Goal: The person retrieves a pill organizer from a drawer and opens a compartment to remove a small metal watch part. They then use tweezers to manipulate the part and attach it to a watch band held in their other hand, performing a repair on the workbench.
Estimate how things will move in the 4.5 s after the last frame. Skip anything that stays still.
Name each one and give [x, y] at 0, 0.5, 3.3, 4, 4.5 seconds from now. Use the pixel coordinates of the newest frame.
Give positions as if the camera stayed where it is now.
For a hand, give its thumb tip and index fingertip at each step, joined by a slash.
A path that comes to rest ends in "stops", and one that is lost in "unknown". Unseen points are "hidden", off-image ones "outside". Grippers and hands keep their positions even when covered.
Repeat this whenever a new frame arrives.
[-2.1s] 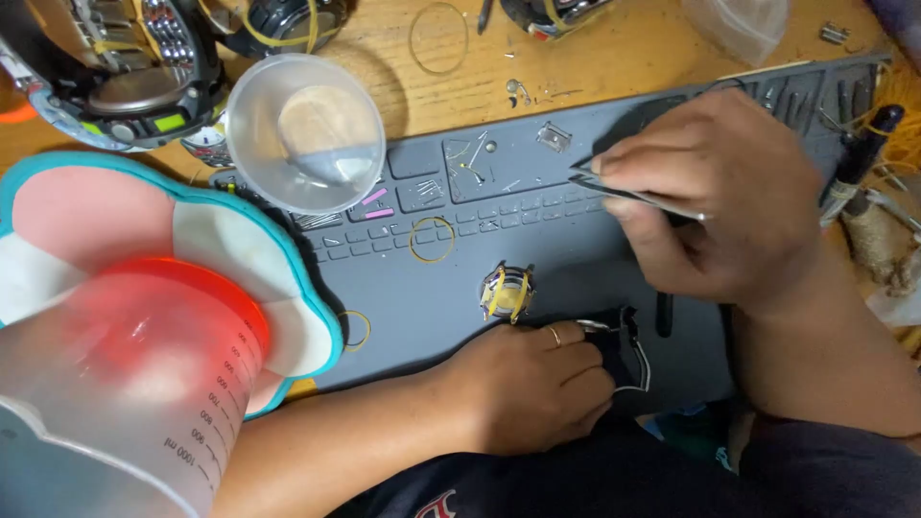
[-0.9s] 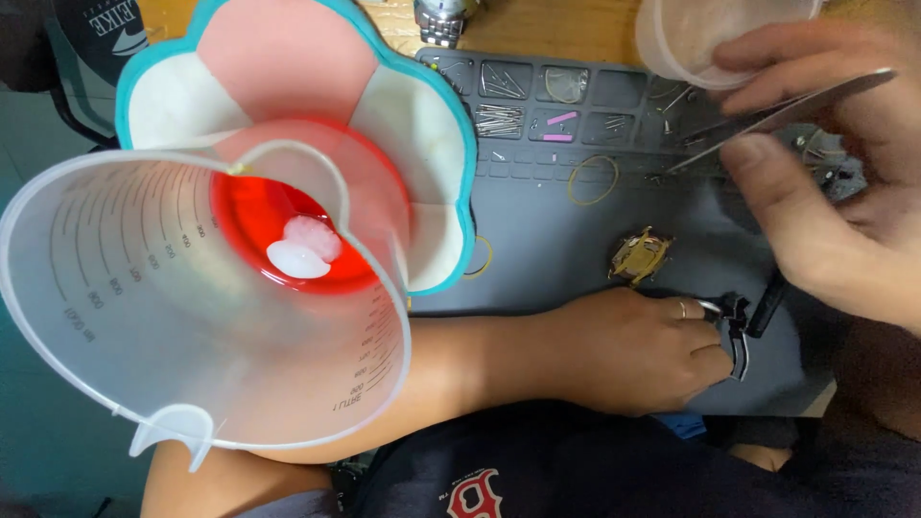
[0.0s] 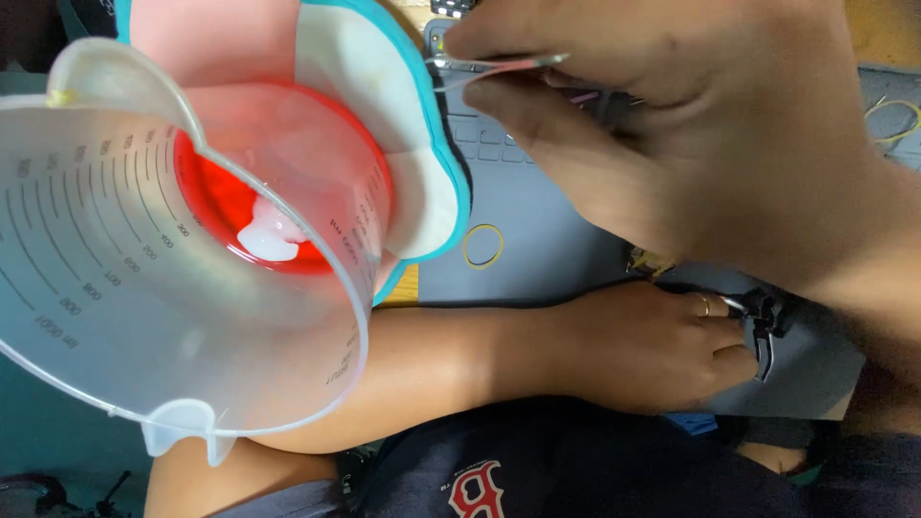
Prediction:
metal tweezers: [711, 112] [815, 96] hidden [771, 357] [771, 357]
multicolored pill organizer: hidden hidden hidden [545, 395] [536, 422]
watch with metal link band: [758, 328] [761, 329] hidden [716, 356] [716, 356]
dark polishing cloth: [763, 317] [760, 313] [625, 336] stops
left hand: [719, 366]/[722, 365] [718, 369]/[718, 369] [475, 408]/[431, 413] [506, 437]/[480, 397] [495, 465]/[455, 424]

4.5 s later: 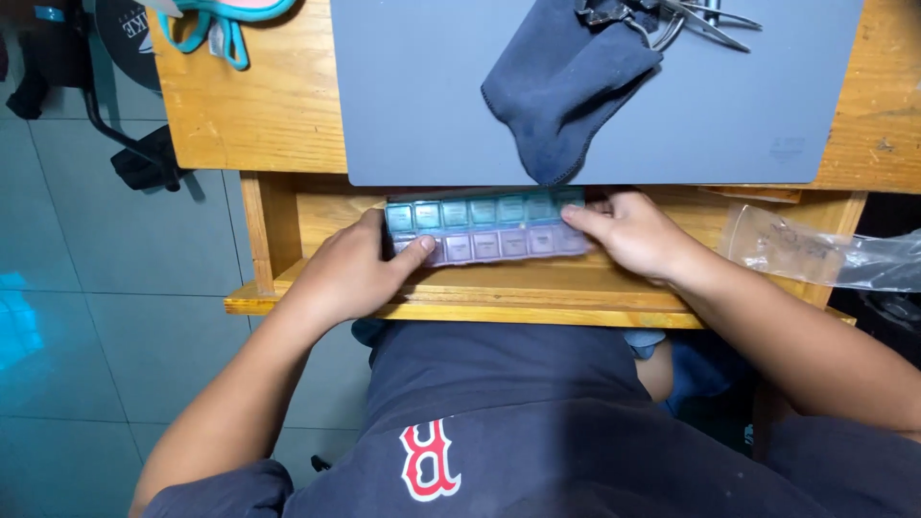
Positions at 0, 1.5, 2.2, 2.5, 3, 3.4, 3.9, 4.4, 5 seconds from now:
multicolored pill organizer: [486, 227] [452, 43] outside outside outside [418, 30] [404, 32] [407, 45] [404, 52]
left hand: [432, 241]/[395, 232] [436, 195]/[446, 195] [394, 69]/[428, 77] outside [432, 86]/[409, 39] [405, 112]/[389, 46] [354, 79]/[370, 51] [349, 96]/[360, 65] [352, 140]/[342, 64]
right hand: [563, 212]/[575, 235] [557, 96]/outside outside outside [539, 62]/outside [441, 149]/[472, 87] [423, 131]/[460, 80] [437, 165]/[474, 80] [430, 148]/[458, 88]

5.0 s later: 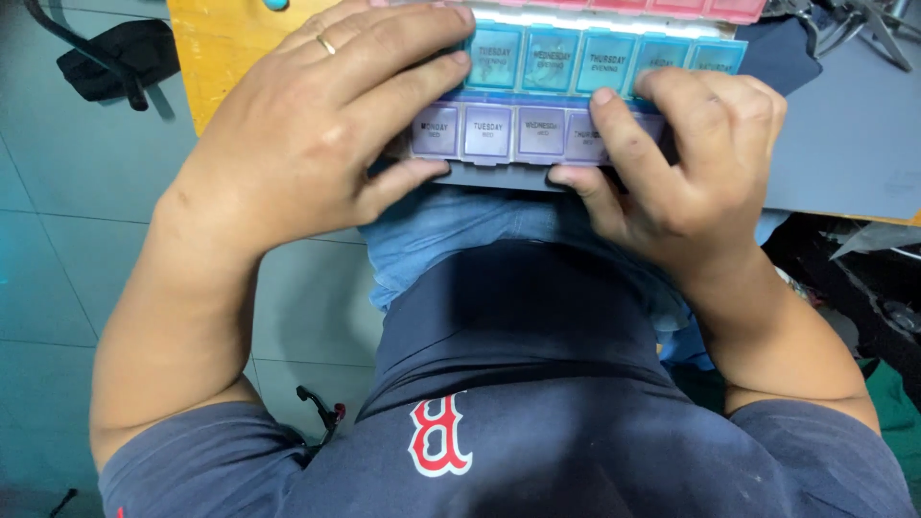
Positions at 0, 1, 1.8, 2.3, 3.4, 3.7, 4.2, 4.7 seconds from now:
multicolored pill organizer: [547, 50] [559, 29] [564, 44] [569, 43] [565, 15] [568, 10] [570, 9] [574, 5]
left hand: [457, 161]/[461, 63] [428, 160]/[402, 59] [419, 166]/[405, 66] [449, 184]/[401, 68] [533, 207]/[563, 145] [517, 90]/[439, 15] [511, 93]/[462, 63] [582, 89]/[498, 23]
right hand: [561, 180]/[601, 100] [600, 198]/[661, 94] [666, 168]/[692, 82] [714, 96]/[752, 39] [594, 185]/[679, 57] [551, 152]/[680, 61] [613, 117]/[687, 57] [615, 132]/[674, 62]

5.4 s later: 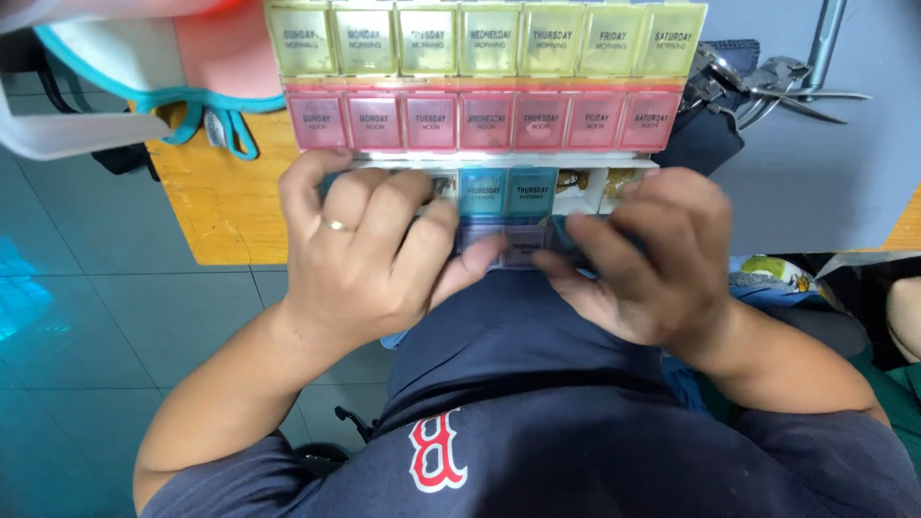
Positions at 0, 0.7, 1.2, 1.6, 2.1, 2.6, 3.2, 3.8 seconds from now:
multicolored pill organizer: [485, 144] [487, 145] [486, 144] [484, 141] [494, 143] [511, 135] [489, 147] [483, 168]
left hand: [505, 241]/[440, 199] [512, 242]/[452, 185] [470, 292]/[469, 263] [419, 283]/[346, 209] [425, 281]/[350, 250] [475, 290]/[446, 215] [509, 285]/[477, 218] [491, 327]/[459, 229]
right hand: [536, 262]/[570, 221] [501, 277]/[532, 164] [507, 260]/[541, 240] [525, 268]/[533, 244] [516, 279]/[543, 232] [506, 295]/[541, 216] [509, 282]/[506, 236] [525, 320]/[509, 246]

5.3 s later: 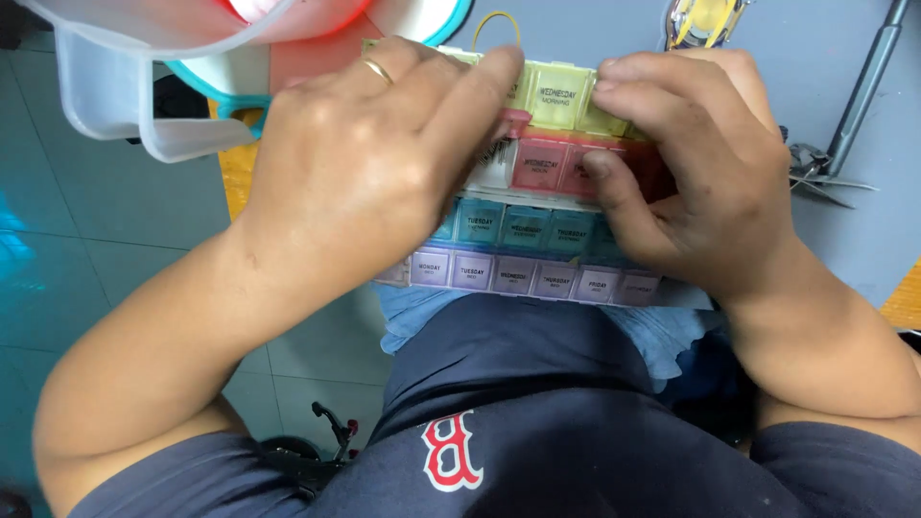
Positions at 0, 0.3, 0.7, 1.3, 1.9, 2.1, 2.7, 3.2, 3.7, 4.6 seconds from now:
multicolored pill organizer: [535, 187] [538, 174] [536, 173] [540, 163] [539, 164] [538, 166] [549, 163] [576, 180] stops
watch with metal link band: [803, 158] [803, 158] [803, 158] [803, 158] [803, 158] [803, 158] [783, 147] [766, 137] [889, 203] [867, 92]
left hand: [489, 102]/[497, 56] [464, 137]/[483, 81] [542, 156]/[517, 11] [535, 152]/[484, 35] [486, 211]/[460, 144] [484, 203]/[443, 116] [489, 225]/[462, 168] [564, 287]/[550, 233] [889, 307]/outside [839, 149]/[900, 31]
right hand: [592, 150]/[603, 95] [612, 122]/[621, 61] [609, 106]/[609, 44] [611, 107]/[615, 40] [596, 112]/[615, 41] [590, 114]/[609, 41] [796, 99]/[793, 20] [785, 147]/[793, 122] outside [914, 95]/outside

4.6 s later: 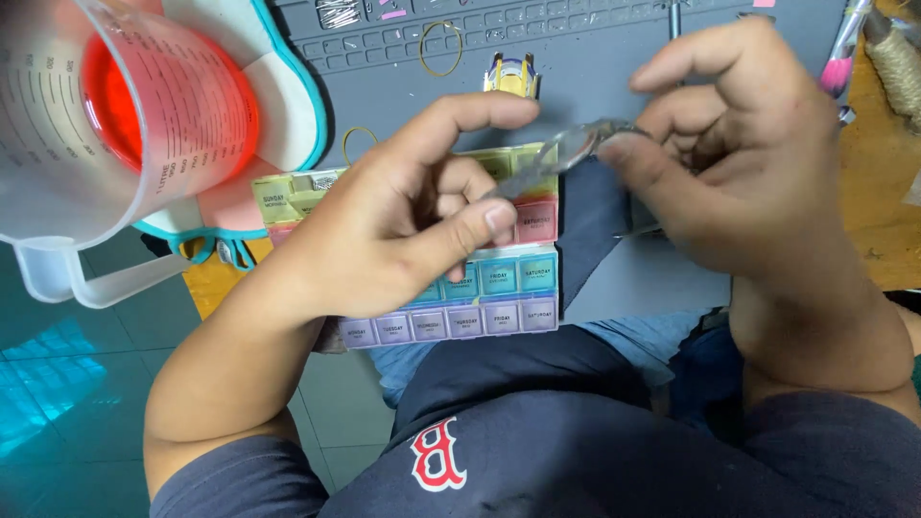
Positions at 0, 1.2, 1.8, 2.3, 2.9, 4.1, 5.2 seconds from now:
watch with metal link band: [568, 151] [455, 144] [500, 222] [502, 234] [507, 228] stops
left hand: [509, 214]/[530, 124] [417, 121]/[444, 73] [475, 207]/[498, 150] [459, 208]/[496, 160] [474, 208]/[503, 154] [493, 211]/[493, 149] [475, 191]/[492, 153]
right hand: [602, 146]/[641, 88] [559, 228]/[519, 200] [535, 241]/[534, 201] [526, 239]/[521, 218] [525, 234]/[528, 214] [535, 230]/[526, 193] [536, 198]/[528, 187]

